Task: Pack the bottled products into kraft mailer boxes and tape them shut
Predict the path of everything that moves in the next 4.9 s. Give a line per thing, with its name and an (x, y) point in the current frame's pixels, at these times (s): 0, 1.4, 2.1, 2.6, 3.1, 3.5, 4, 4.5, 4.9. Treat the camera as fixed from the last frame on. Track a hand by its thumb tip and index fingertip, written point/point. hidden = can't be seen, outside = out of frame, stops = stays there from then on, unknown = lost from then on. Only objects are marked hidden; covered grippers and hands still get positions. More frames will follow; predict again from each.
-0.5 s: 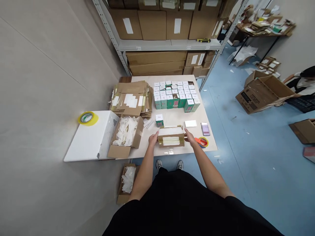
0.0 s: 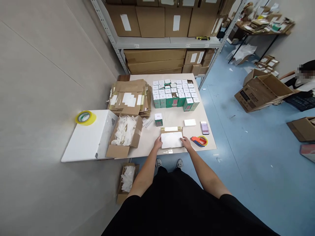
small kraft mailer box: (172, 138) (172, 138) (168, 141) (151, 144) (146, 147) (146, 146) (148, 143) (165, 133) (180, 133)
white packing paper piece: hidden hidden hidden hidden hidden hidden (129, 128) (160, 129) (179, 132)
left hand: (164, 143)/(162, 135) (167, 147)/(167, 144) (163, 149)/(165, 148) (147, 157)/(148, 156) (139, 160)/(140, 159) (140, 159)/(141, 159) (143, 156)/(144, 155) (160, 145)/(161, 144) (171, 140)/(172, 138)
right hand: (181, 140)/(182, 137) (178, 148)/(181, 136) (174, 132)/(171, 133) (148, 133)/(144, 128) (132, 133)/(128, 124) (131, 129)/(131, 128) (135, 123)/(134, 124) (168, 134)/(168, 131) (183, 136)/(183, 129)

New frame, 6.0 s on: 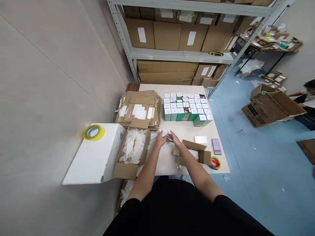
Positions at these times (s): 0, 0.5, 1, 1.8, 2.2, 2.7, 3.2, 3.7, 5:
small kraft mailer box: (192, 154) (192, 154) (192, 154) (196, 155) (195, 154) (197, 155) (177, 162) (149, 174) (148, 170)
green and white product carton: (167, 136) (165, 132) (185, 135) (193, 152) (193, 153) (195, 156) (175, 162) (153, 173) (154, 167)
left hand: (166, 135)/(163, 130) (160, 132)/(158, 127) (175, 135)/(174, 131) (186, 152)/(185, 145) (185, 162)/(184, 151) (190, 165)/(190, 164) (173, 174)/(174, 174) (151, 186)/(151, 186) (153, 183)/(152, 184)
right hand: (171, 132)/(169, 130) (175, 131)/(174, 128) (197, 138)/(196, 135) (206, 151)/(208, 144) (209, 155)/(209, 147) (210, 161)/(209, 152) (188, 161)/(185, 151) (151, 162)/(148, 153) unknown

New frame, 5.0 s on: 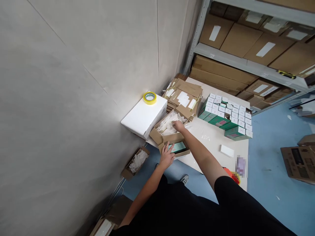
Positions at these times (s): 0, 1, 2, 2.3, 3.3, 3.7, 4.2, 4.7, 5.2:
small kraft mailer box: (175, 146) (207, 152) (208, 154) (208, 155) (205, 155) (207, 153) stops
green and white product carton: (177, 147) (203, 152) (203, 152) (203, 152) (203, 152) (203, 152) (203, 152) hidden hidden
left hand: (175, 158)/(173, 158) (198, 157)/(199, 156) (196, 160)/(197, 149) (192, 159)/(196, 150) (191, 159)/(196, 150) (194, 156)/(196, 151) (197, 149)/(201, 140) (198, 151)/(199, 147) (200, 154)/(200, 146)

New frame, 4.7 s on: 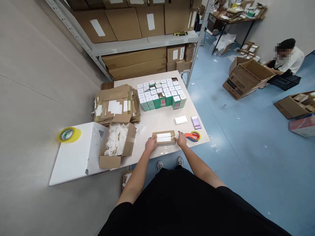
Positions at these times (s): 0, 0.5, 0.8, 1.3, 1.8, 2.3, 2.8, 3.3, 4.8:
orange and blue tape dispenser: (192, 136) (191, 135) (190, 136) (183, 130) (171, 134) (173, 136) (170, 136) (173, 132) (167, 134)
left hand: (157, 142)/(157, 137) (161, 143)/(158, 136) (163, 141)/(159, 135) (165, 142)/(160, 136) (163, 143)/(160, 137) (166, 132)/(168, 132) (165, 132)/(166, 132) (153, 130)/(154, 130) (156, 139)/(156, 140)
right hand: (175, 137)/(178, 131) (190, 132)/(191, 128) (191, 139)/(190, 137) (185, 132)/(184, 127) (170, 139)/(168, 134) (170, 143)/(169, 138) (168, 140)/(167, 137) (172, 135)/(172, 133) (164, 136)/(169, 134)

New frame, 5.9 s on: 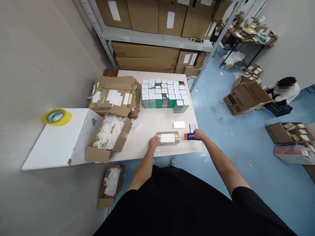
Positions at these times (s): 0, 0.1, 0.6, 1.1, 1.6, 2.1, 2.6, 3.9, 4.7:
small kraft mailer box: (167, 138) (167, 138) (156, 138) (150, 139) (169, 136) (164, 135) (152, 137) (167, 137) (148, 136)
orange and blue tape dispenser: (191, 136) (190, 137) (170, 136) (153, 136) (176, 134) (181, 137) (153, 135) (188, 140) (153, 132)
left hand: (159, 137)/(159, 139) (158, 137)/(159, 139) (144, 139)/(144, 139) (145, 134)/(146, 135) (164, 132)/(164, 134) (157, 131)/(158, 133) (143, 132)/(143, 132) (157, 133)/(155, 133) (144, 129)/(145, 130)
right hand: (188, 137)/(193, 136) (189, 137)/(194, 137) (168, 135)/(174, 137) (150, 136)/(157, 132) (175, 135)/(181, 134) (179, 136)/(185, 138) (151, 135)/(157, 135) (185, 140)/(191, 141) (150, 132)/(157, 128)

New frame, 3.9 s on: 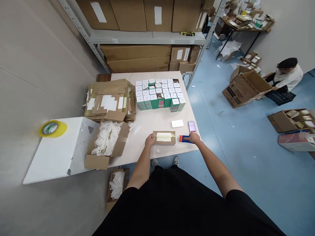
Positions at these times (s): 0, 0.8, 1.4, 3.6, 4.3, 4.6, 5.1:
small kraft mailer box: (164, 138) (146, 138) (148, 136) (147, 135) (156, 130) stops
orange and blue tape dispenser: (186, 139) (149, 134) (172, 133) (184, 141) stops
left hand: (154, 135)/(153, 134) (141, 133)/(142, 133) (142, 133)/(142, 135) (142, 133)/(142, 134) (154, 144)/(152, 135) (153, 141)/(151, 133) (167, 124)/(165, 120)
right hand: (183, 139)/(189, 139) (146, 134)/(153, 130) (170, 133)/(176, 132) (151, 136)/(152, 134) (163, 137)/(163, 136) (163, 139)/(165, 134) (179, 126)/(180, 119)

